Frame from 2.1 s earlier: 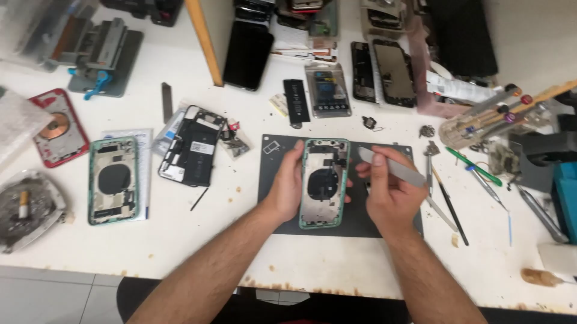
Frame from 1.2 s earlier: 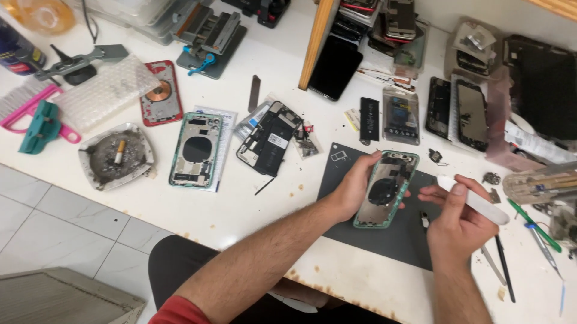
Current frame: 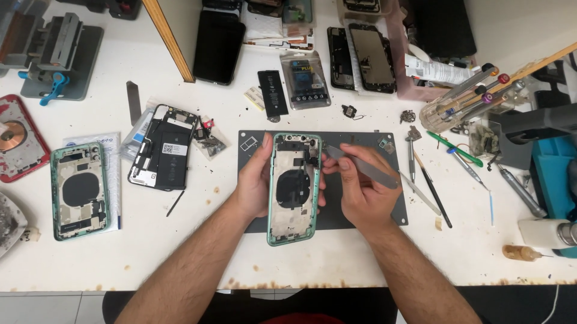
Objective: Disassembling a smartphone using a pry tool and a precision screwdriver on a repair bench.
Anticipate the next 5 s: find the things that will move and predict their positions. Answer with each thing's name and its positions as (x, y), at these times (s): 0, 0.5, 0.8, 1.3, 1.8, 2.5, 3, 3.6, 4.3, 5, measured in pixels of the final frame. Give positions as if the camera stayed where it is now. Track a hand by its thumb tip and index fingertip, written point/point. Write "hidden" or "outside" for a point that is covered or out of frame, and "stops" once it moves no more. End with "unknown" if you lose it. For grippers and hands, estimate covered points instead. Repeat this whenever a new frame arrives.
green phone housing: (294, 188) (286, 191) (285, 190) (288, 186) (291, 187) (291, 183) (295, 179) (297, 181) (306, 186) (295, 181)
flat metal pry tool: (363, 167) (368, 152) (366, 159) (337, 175) (343, 172) (342, 167) (379, 159) (372, 171) (373, 185) (366, 181)
left hand: (269, 137)/(326, 157) (269, 135)/(323, 177) (268, 138)/(320, 177) (273, 134)/(319, 158) (278, 137)/(323, 162) (279, 129)/(326, 161) (282, 130)/(327, 153) (280, 168)/(321, 166) (281, 197)/(329, 171) (277, 182)/(323, 166)
right hand: (346, 160)/(343, 147) (355, 144)/(348, 128) (353, 149)/(350, 130) (312, 176)/(318, 152) (323, 166)/(325, 151) (325, 159)/(326, 144) (369, 150)/(363, 134) (348, 163)/(343, 161) (349, 180)/(342, 177) (342, 171)/(341, 167)

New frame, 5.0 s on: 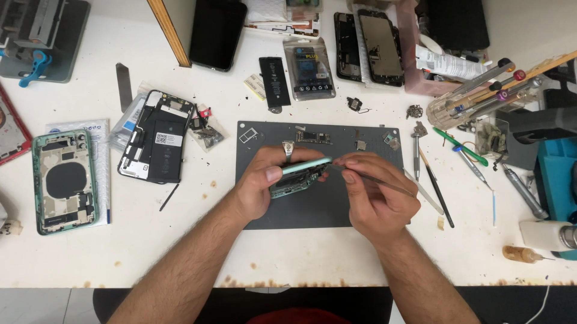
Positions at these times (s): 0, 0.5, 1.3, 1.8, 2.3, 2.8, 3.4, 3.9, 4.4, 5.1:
green phone housing: (298, 177) (308, 167) (311, 166) (300, 178) stops
flat metal pry tool: (374, 180) (368, 187) (364, 186) (371, 168) (366, 170) (364, 170) (371, 161) (371, 160) (371, 156) (374, 162)
left hand: (280, 179)/(328, 162) (286, 178)/(326, 153) (292, 174)/(330, 149) (281, 158)/(326, 153) (285, 149)/(327, 153) (282, 155)/(326, 153) (277, 159)/(328, 156) (277, 160)/(328, 158) (280, 156)/(328, 155) (281, 150)/(324, 150)
right hand: (349, 168)/(349, 164) (343, 168)/(340, 168) (342, 166)/(336, 167) (347, 164)/(352, 156) (340, 163)/(349, 157) (343, 160)/(349, 156) (346, 160)/(346, 156) (347, 161)/(346, 157) (347, 157)/(345, 153) (351, 154)/(350, 152)

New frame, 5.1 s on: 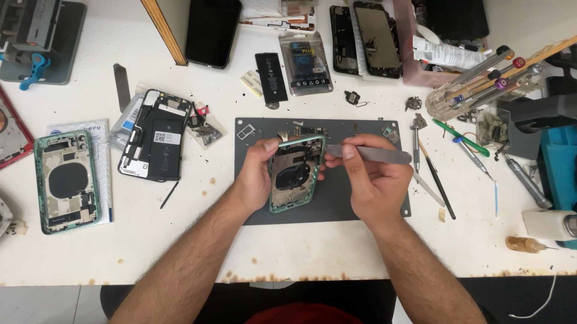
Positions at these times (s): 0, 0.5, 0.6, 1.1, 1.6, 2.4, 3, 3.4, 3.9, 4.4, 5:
flat metal pry tool: (370, 154) (361, 150) (358, 154) (359, 158) (365, 156) (366, 146) (367, 148) (364, 156) (368, 143) (363, 155) (359, 158)
left hand: (277, 145)/(320, 144) (290, 142)/(321, 128) (300, 144)/(326, 128) (303, 153)/(328, 134) (286, 141)/(324, 136) (279, 129)/(319, 142) (283, 125)/(326, 148) (284, 124)/(328, 155) (289, 128)/(329, 159) (284, 119)/(327, 157) (286, 120)/(326, 158)
right hand: (347, 147)/(345, 145) (331, 149)/(330, 140) (321, 154)/(327, 141) (320, 156)/(326, 151) (332, 151)/(334, 147) (348, 147)/(353, 135) (346, 142)/(339, 135) (344, 143)/(336, 140) (350, 141)/(341, 142) (348, 143)/(340, 142) (341, 145)/(332, 142)

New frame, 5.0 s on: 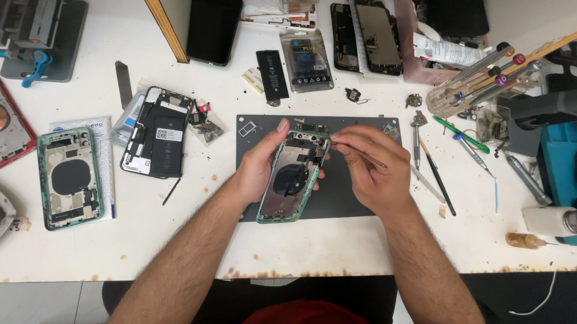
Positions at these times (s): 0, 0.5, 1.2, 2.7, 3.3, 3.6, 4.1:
flat metal pry tool: (361, 154) (370, 142) (370, 143) (356, 157) (363, 142) (362, 143) (349, 154)
left hand: (288, 116)/(327, 154) (294, 125)/(327, 161) (286, 124)/(328, 149) (290, 157)/(328, 143) (288, 155)/(326, 145) (284, 151)/(324, 142) (277, 135)/(312, 131)
right hand: (342, 141)/(333, 138) (350, 140)/(339, 141) (353, 145)/(348, 133) (338, 146)/(340, 135) (346, 141)/(343, 132) (344, 142)/(341, 135) (318, 153)/(324, 141)

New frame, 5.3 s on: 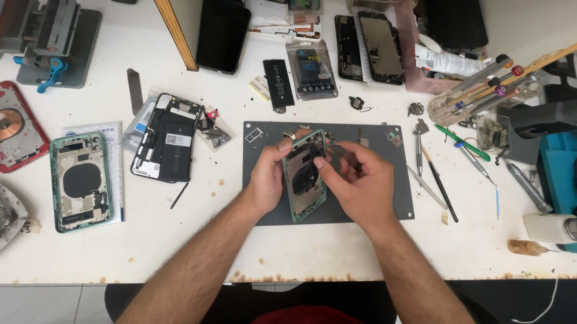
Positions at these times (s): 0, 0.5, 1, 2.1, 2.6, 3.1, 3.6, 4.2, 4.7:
left hand: (286, 146)/(318, 137) (293, 147)/(323, 135) (294, 151)/(327, 138) (301, 159)/(331, 141) (309, 157)/(332, 139) (315, 168)/(341, 147) (313, 168)/(343, 147) (313, 173)/(343, 148) (309, 174)/(340, 148)

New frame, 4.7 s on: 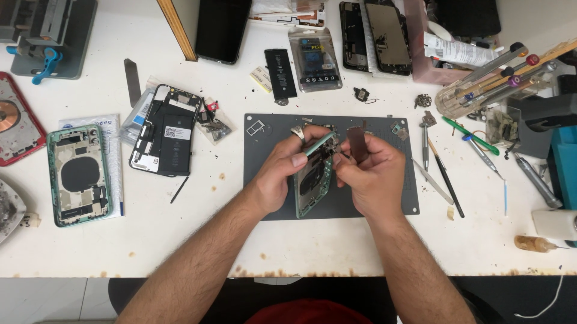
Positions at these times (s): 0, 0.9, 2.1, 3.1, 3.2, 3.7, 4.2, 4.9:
green phone housing: (314, 176) (311, 174) (308, 173) (307, 176) (307, 176) (298, 168) (299, 172) (300, 185)
small metal phone component with flex cable: hidden (337, 150) (337, 144) (328, 139) (329, 138) (333, 141) (343, 138) (345, 141)
left hand: (312, 168)/(345, 141) (307, 167)/(346, 145) (304, 157)/(341, 141) (297, 146)/(337, 142) (298, 146)/(339, 141) (276, 135)/(317, 127) (283, 125)/(322, 124) (294, 129)/(321, 134)
right hand: (332, 160)/(340, 152) (332, 160)/(344, 154) (324, 153)/(334, 143) (330, 150)/(334, 145) (330, 151)/(334, 145) (330, 152)/(336, 144) (336, 150)/(348, 139) (340, 149)/(351, 139)

